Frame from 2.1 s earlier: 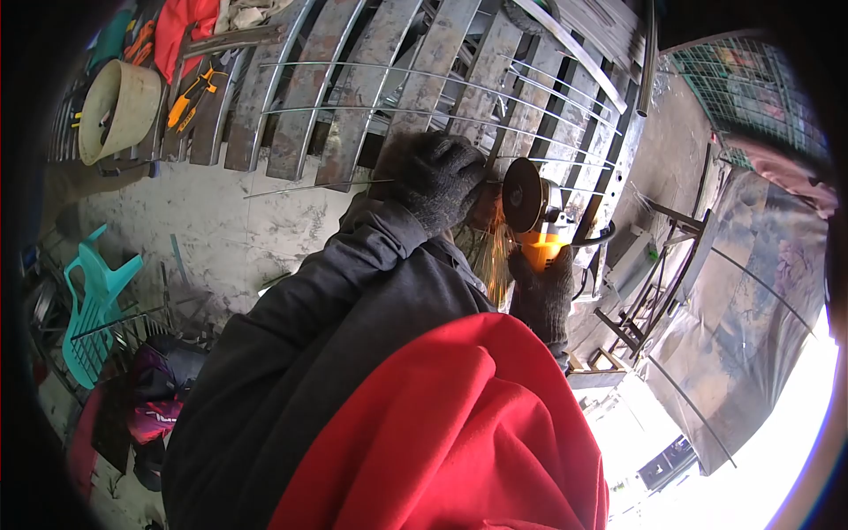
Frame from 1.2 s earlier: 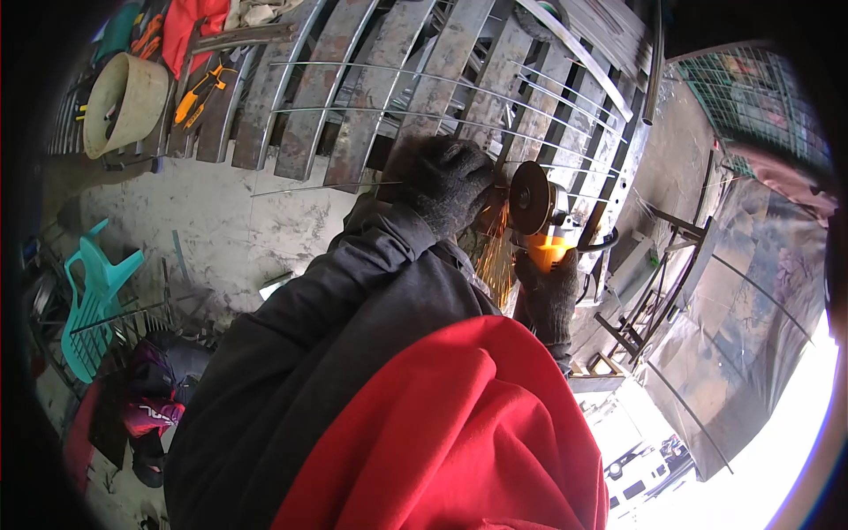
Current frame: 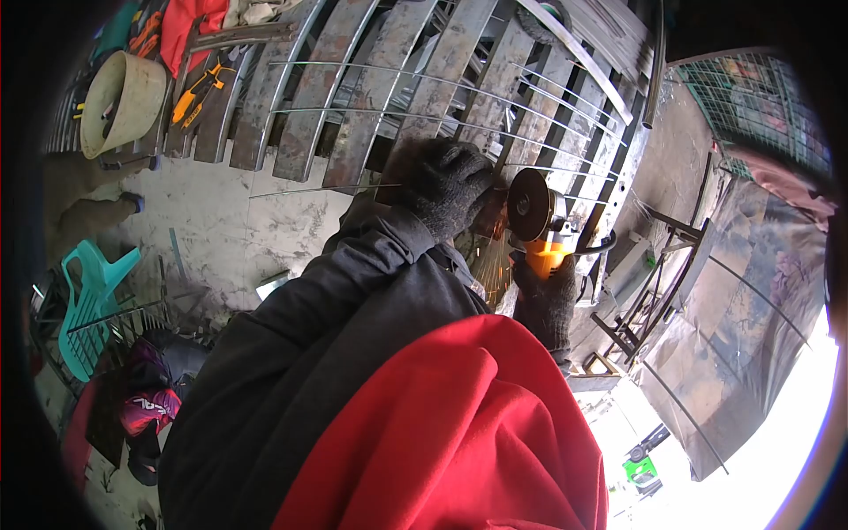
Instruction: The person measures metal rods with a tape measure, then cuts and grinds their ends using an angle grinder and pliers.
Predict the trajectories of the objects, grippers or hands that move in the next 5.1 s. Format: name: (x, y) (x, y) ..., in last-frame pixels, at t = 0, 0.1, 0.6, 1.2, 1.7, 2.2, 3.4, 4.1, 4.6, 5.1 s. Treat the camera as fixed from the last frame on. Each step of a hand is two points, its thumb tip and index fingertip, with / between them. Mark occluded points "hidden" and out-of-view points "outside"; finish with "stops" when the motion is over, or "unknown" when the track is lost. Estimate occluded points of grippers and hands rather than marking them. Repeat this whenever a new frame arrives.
orange angle grinder: (543, 241) (545, 241) (546, 237) (567, 255) (581, 286) (592, 299) (662, 328) (659, 322) (650, 312) (640, 296)
thin metal rod: (388, 185) (388, 185) (386, 186) (387, 179) (408, 175) (439, 92) (455, 72) stops
left hand: (484, 197)/(491, 179) (482, 196)/(488, 179) (483, 196)/(489, 178) (482, 188)/(487, 172) (516, 194)/(531, 180) (538, 139)/(549, 128) (575, 335)/(579, 325) (570, 351)/(587, 330) (575, 362)/(594, 330) (534, 350)/(555, 315)
right hand: (521, 265)/(542, 257) (522, 265)/(544, 257) (521, 259)/(547, 251) (539, 271)/(560, 265) (556, 297)/(572, 288) (570, 309)/(587, 295) (656, 332)/(651, 315) (650, 319)/(642, 302) (644, 326)/(649, 292) (604, 301)/(610, 292)

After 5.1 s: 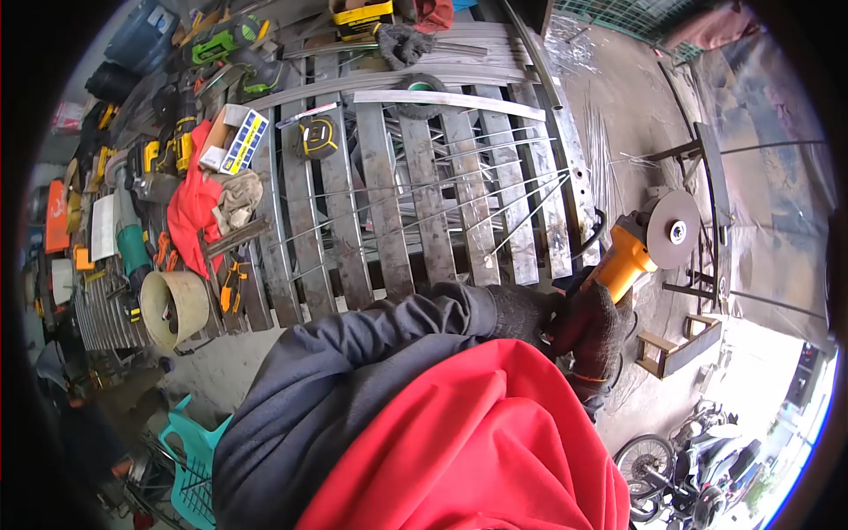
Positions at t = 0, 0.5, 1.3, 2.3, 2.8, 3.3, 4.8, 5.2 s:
orange angle grinder: (625, 260) (682, 277) (608, 152) (533, 101) (535, 102) (535, 100) (538, 109) (538, 109)
yellow and black tape measure: (318, 136) (318, 136) (318, 136) (318, 136) (318, 136) (318, 136) (347, 215) (427, 223)
thin metal rod: (391, 185) (391, 185) (391, 185) (391, 185) (391, 185) (379, 195) (319, 233) (379, 197)
left hand: (550, 362)/(565, 322) (412, 198)/(409, 187) (459, 302)/(434, 288) (451, 302)/(428, 289) (425, 281)/(410, 277) (407, 190)/(401, 174) (308, 238)/(317, 223) (428, 223)/(420, 204)
right hand: (594, 286)/(601, 273) (660, 293)/(667, 283) (612, 185)/(610, 155) (545, 123)/(543, 91) (544, 129)/(550, 90) (543, 134)/(562, 100) (360, 241)/(327, 187) (433, 224)/(414, 193)

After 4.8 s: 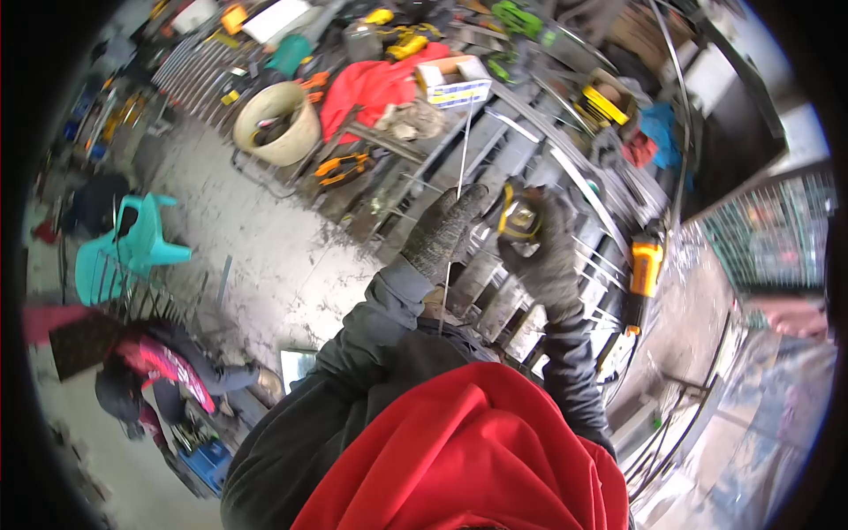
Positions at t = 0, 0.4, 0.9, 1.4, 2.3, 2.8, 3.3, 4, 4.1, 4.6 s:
yellow and black tape measure: (519, 219) (562, 275) (512, 292) (536, 308) (524, 313) (537, 296) (543, 308) stops
thin metal rod: (457, 205) (513, 225) (465, 237) (482, 172) (421, 164) (481, 203) (461, 204) (440, 191) stops
left hand: (474, 202)/(483, 200) (569, 275)/(563, 259) (497, 273)/(494, 270) (492, 180)/(511, 179) (419, 123)/(438, 120) (499, 210)/(506, 198) (480, 197)/(485, 183) (433, 168)/(444, 162) (427, 166)/(442, 158) (421, 166)/(436, 160)
right hand: (503, 241)/(530, 190) (569, 278)/(563, 250) (497, 305)/(522, 267) (543, 287)/(530, 288) (521, 305)/(515, 300) (535, 291)/(523, 286) (540, 302)/(531, 307) (545, 316)/(540, 317) (537, 318)/(537, 313) (542, 324)/(537, 306)

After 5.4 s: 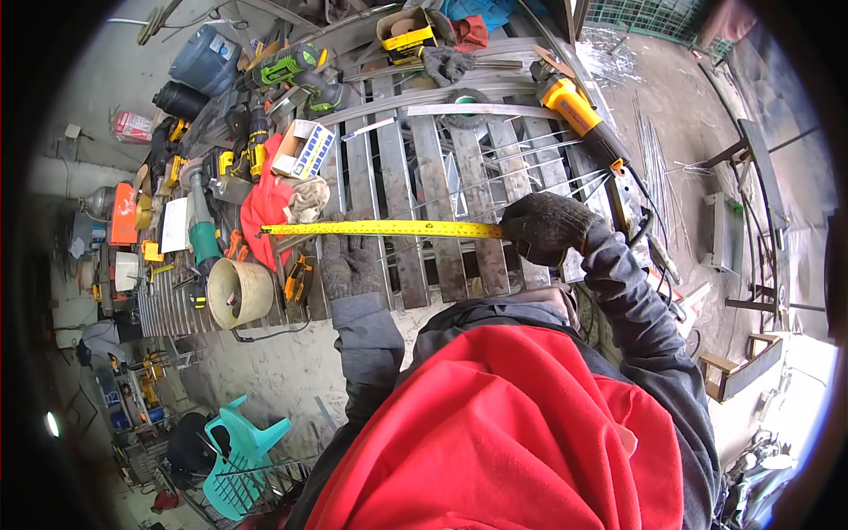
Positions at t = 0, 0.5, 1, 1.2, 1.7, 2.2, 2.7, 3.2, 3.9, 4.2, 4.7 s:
yellow and black tape measure: (514, 232) (513, 232) (515, 229) (518, 229) (524, 232) (530, 241) stops
left hand: (327, 233)/(330, 220) (326, 232)/(330, 219) (328, 230)/(332, 218) (334, 227)/(340, 219) (359, 232)/(359, 224) (363, 230)/(363, 219) (365, 231)/(365, 218) (361, 231)/(363, 225) (366, 233)/(367, 227) stops
right hand: (522, 241)/(512, 235) (518, 241)/(509, 235) (519, 239)/(510, 233) (510, 234)/(520, 239) (516, 224)/(513, 229) (524, 239)/(517, 240) stops

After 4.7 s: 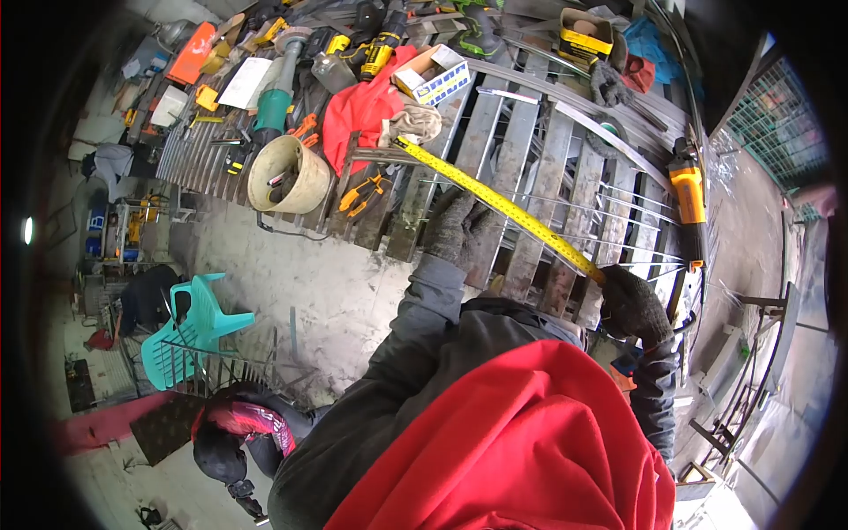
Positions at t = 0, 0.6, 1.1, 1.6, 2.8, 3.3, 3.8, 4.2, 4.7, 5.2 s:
yellow and black tape measure: (611, 286) (606, 281) (603, 283) (604, 283) (643, 345) (631, 356) (618, 345) (628, 179) (618, 121) (616, 108)
thin metal rod: (484, 199) (482, 203) (484, 203) (484, 201) (544, 216) (512, 213) (497, 223) (492, 234) stops
left hand: (470, 195)/(472, 191) (447, 194)/(454, 186) (447, 190)/(453, 184) (450, 190)/(457, 184) (524, 207)/(529, 209) (512, 205)/(522, 209) (483, 212)/(494, 216) (483, 217)/(491, 222) (477, 209)/(488, 222) (483, 212)/(489, 218)
right hand: (608, 283)/(605, 274) (597, 282)/(596, 277) (594, 283)/(593, 276) (595, 283)/(593, 276) (661, 323)/(652, 315) (655, 319)/(640, 319) (638, 304)/(623, 299) (660, 146)/(634, 164) (624, 113)/(628, 106) (596, 206)/(592, 194)

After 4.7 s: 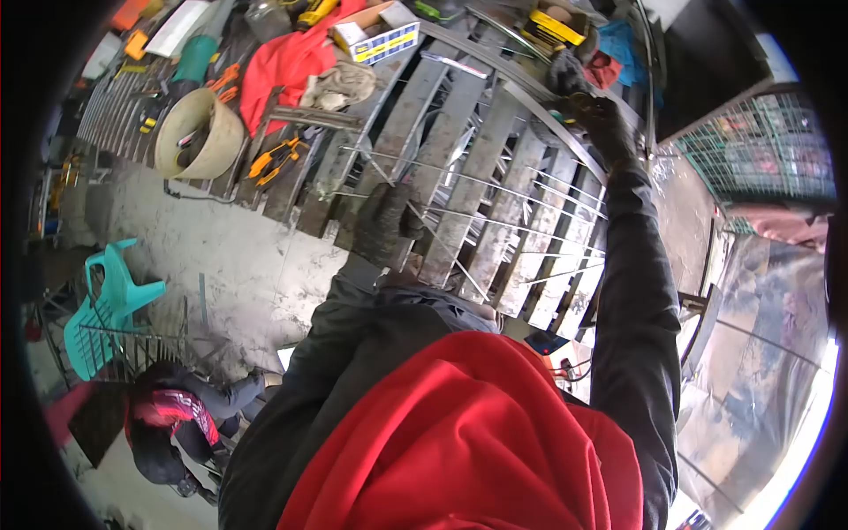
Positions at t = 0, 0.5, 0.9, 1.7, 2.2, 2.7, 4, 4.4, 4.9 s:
thin metal rod: (416, 215) (418, 216) (422, 223) (428, 212) (427, 213) (311, 194) (266, 132) (533, 170) (546, 275)
thin metal rod: (477, 180) (477, 180) (490, 178) (455, 208) (405, 191) (286, 192) (248, 124) (437, 132) (437, 237)
thin metal rod: (474, 217) (474, 217) (474, 217) (474, 217) (474, 217) (481, 218) (689, 328) (597, 368) (648, 310)
left hand: (402, 186)/(412, 200) (408, 189)/(413, 195) (406, 188)/(412, 200) (418, 194)/(426, 200) (417, 204)/(435, 195) (256, 168)/(268, 169) (251, 102)/(271, 79) (545, 166)/(538, 167) (564, 257)/(552, 246)
right hand: (579, 105)/(584, 98) (532, 194)/(529, 181) (526, 193)/(526, 180) (511, 254)/(513, 242) (511, 262)/(509, 249) (511, 234)/(510, 220) (700, 349)/(695, 337) (615, 375)/(606, 372) (669, 314)/(669, 316)

